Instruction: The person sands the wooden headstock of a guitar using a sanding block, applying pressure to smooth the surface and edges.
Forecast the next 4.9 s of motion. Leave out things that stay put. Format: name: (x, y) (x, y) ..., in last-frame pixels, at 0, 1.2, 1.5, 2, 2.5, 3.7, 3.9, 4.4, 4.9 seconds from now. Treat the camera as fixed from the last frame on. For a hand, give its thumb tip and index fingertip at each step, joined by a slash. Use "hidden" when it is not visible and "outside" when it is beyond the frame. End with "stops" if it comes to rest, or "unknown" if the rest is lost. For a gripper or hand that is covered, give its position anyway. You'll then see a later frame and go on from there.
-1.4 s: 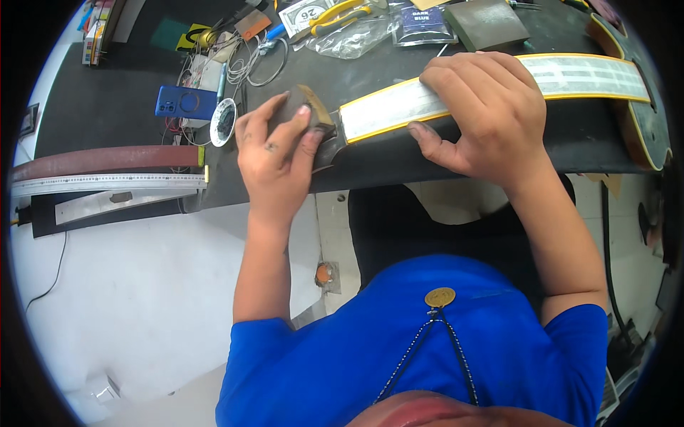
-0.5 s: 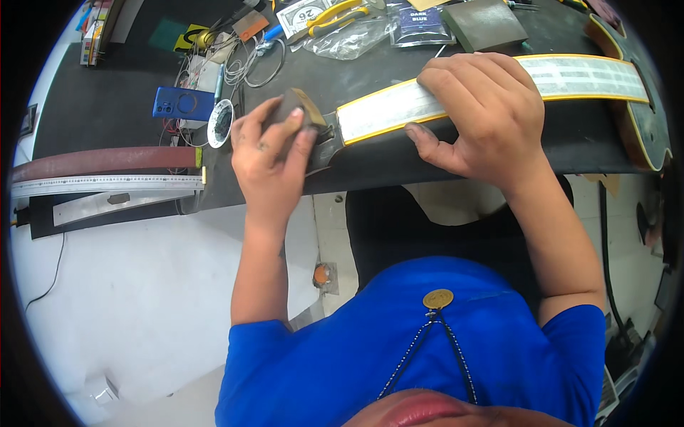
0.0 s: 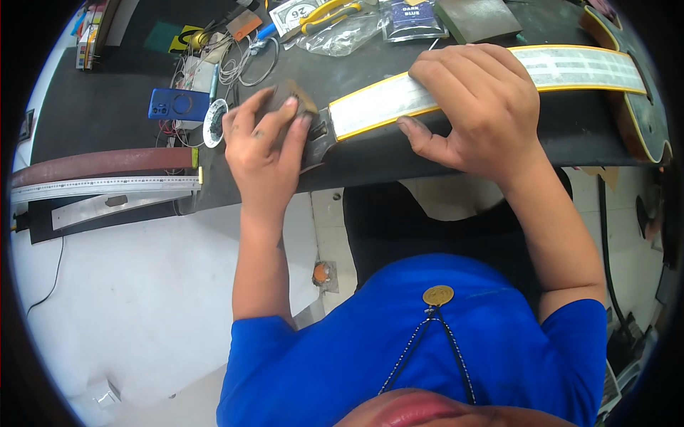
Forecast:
brown sandpaper-covered wooden sanding block: (289, 109) (297, 135) (296, 136) (318, 146) (286, 188) (228, 159) (219, 170) (224, 163) (235, 160)
dark guitar with taped fretboard: (430, 85) (426, 86) (423, 87) (427, 86) (430, 90) (476, 77) stops
left hand: (305, 122)/(300, 103) (309, 153)/(302, 134) (300, 150)/(293, 130) (321, 166)/(313, 145) (288, 207)/(277, 181) (239, 165)/(218, 153) (232, 172)/(215, 161) (232, 165)/(217, 154) (244, 169)/(222, 152)
right hand: (412, 113)/(425, 77) (407, 111)/(420, 71) (406, 111)/(420, 69) (415, 111)/(426, 73) (418, 110)/(429, 72) (289, 250)/(287, 234) (299, 233)/(282, 189) (300, 256)/(276, 222) (407, 203)/(428, 200)

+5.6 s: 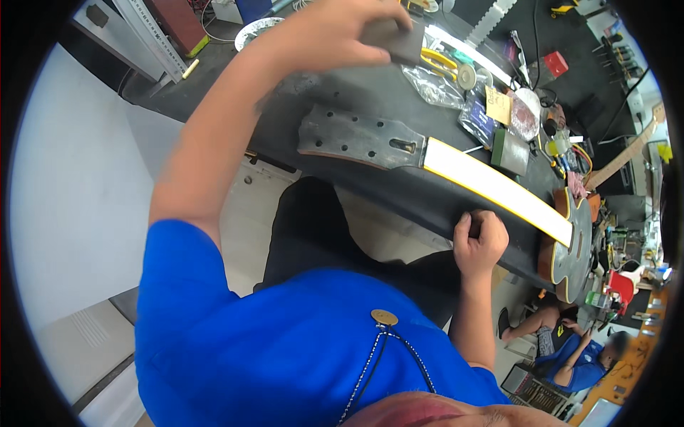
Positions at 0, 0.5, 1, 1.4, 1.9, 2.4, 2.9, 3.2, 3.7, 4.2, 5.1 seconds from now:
brown sandpaper-covered wooden sanding block: (393, 39) (371, 62) (364, 67) (372, 62) (371, 64) (372, 67) (295, 19) (301, 213) (419, 122) (335, 82) (476, 134)
dark guitar with taped fretboard: (495, 184) (495, 184) (495, 184) (495, 184) (495, 184) (495, 184) (495, 184) (487, 172) (565, 165) (563, 159) (562, 160)
left hand: (373, 56)/(394, 27) (374, 36)/(381, 25) (373, 41)/(385, 31) (365, 58)/(371, 49) (353, 75)/(367, 55) (363, 77)/(375, 55) (317, 35)/outside (306, 225)/(277, 181) (422, 170)/(446, 135) (396, 131)/(413, 81) (442, 157)/(474, 120)
right hand: (465, 214)/(471, 222) (468, 216)/(479, 215) (464, 211)/(473, 207) (459, 213)/(470, 214) (460, 215)/(467, 210) (468, 210)/(472, 207) (476, 216)/(489, 210) (452, 181)/(478, 149) (536, 169)/(567, 139) (531, 161)/(559, 134) (533, 165)/(559, 134)

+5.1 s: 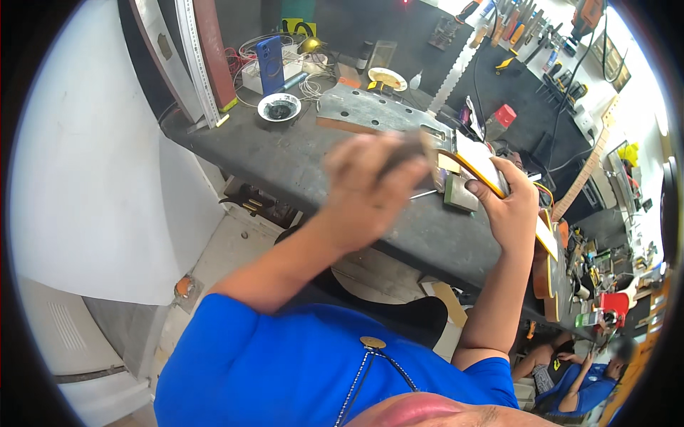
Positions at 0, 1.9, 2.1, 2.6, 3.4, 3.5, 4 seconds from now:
brown sandpaper-covered wooden sanding block: (407, 160) (232, 150) (251, 162) (272, 160) (285, 223) (284, 242) (281, 260)
dark guitar with taped fretboard: (499, 183) (482, 208) (492, 226) (511, 223) (435, 297) (438, 295) (428, 301)
left hand: (391, 180)/(401, 149) (264, 174)/(244, 148) (231, 163)/(235, 139) (279, 182)/(264, 135) (266, 218)/(294, 209) (273, 233)/(296, 236) (268, 264)/(298, 258)
right hand: (465, 185)/(487, 161) (447, 222)/(473, 189) (457, 248)/(489, 211) (486, 245)/(511, 207) (406, 305)/(427, 276) (406, 304)/(427, 275) (400, 308)/(423, 278)

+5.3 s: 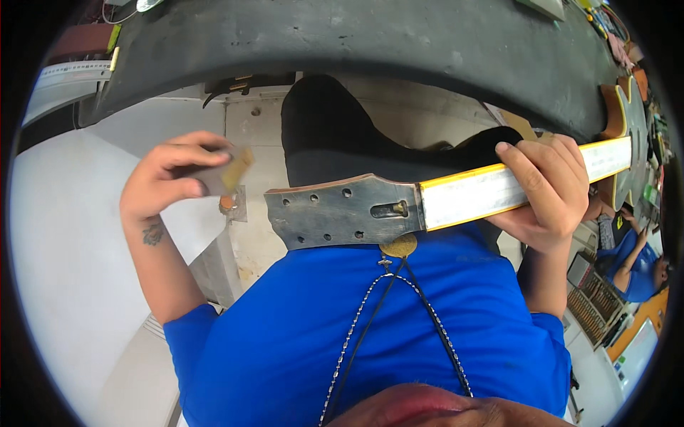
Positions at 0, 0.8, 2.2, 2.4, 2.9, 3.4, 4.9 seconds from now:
brown sandpaper-covered wooden sanding block: (219, 174) (279, 164) (107, 34) (281, 66) (297, 28) (352, 8) (341, 61)
dark guitar with taped fretboard: (511, 186) (497, 204) (509, 35) (512, 5) (507, 1) outside (467, 21)
left hand: (196, 200)/(224, 159) (262, 181)/(297, 141) unknown
right hand: (473, 201)/(506, 143) (470, 204)/(496, 157) (522, 72)/(543, 11) (526, 33)/outside (516, 20)/outside (522, 17)/outside (450, 34)/outside

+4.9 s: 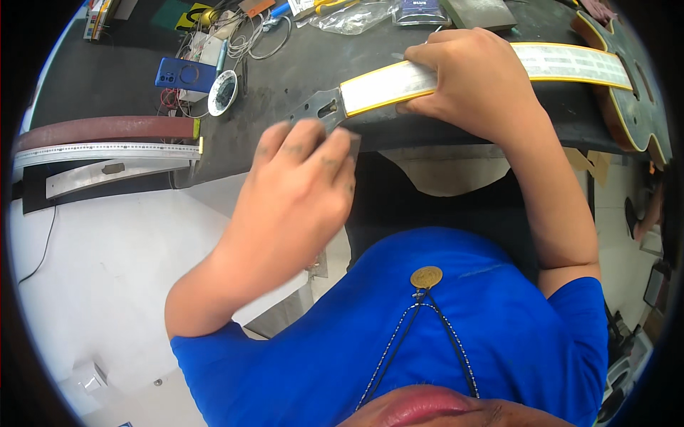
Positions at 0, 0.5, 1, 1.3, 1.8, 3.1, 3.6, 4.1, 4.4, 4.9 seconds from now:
brown sandpaper-covered wooden sanding block: (348, 145) (223, 160) (268, 80) stops
dark guitar with taped fretboard: (449, 70) (459, 74) (483, 59) stops
left hand: (324, 182)/(337, 157) (232, 185)/(219, 147) (269, 92)/(253, 72) (333, 157)/(278, 121) (330, 155)/(283, 114) (363, 143)/(317, 87) (288, 145)/(254, 123) (338, 142)/(300, 103) (298, 142)/(270, 115) (333, 140)/(298, 101)
right hand: (412, 101)/(413, 56) (415, 103)/(413, 62) (437, 143)/(443, 138) (434, 143)/(438, 138) (431, 143)/(436, 142) (409, 143)/(424, 142) stops

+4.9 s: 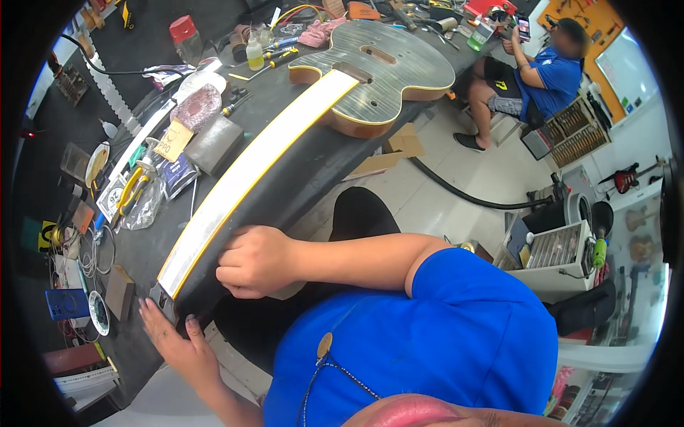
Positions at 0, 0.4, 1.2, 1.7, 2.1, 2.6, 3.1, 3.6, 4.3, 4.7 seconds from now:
left hand: (186, 314)/(147, 298) (171, 336)/(135, 324) (199, 315)/(150, 294) (174, 327)/(141, 310) (170, 316)/(137, 296) (192, 284)/(140, 284) (174, 302)/(135, 304) (176, 286)/(136, 303) (203, 284)/(146, 265) (201, 294)/(149, 279)
right hand: (231, 279)/(240, 275) (229, 279)/(238, 275) (228, 278)/(236, 272) (218, 275)/(227, 258) (216, 268)/(230, 252) (222, 253)/(201, 233) stops

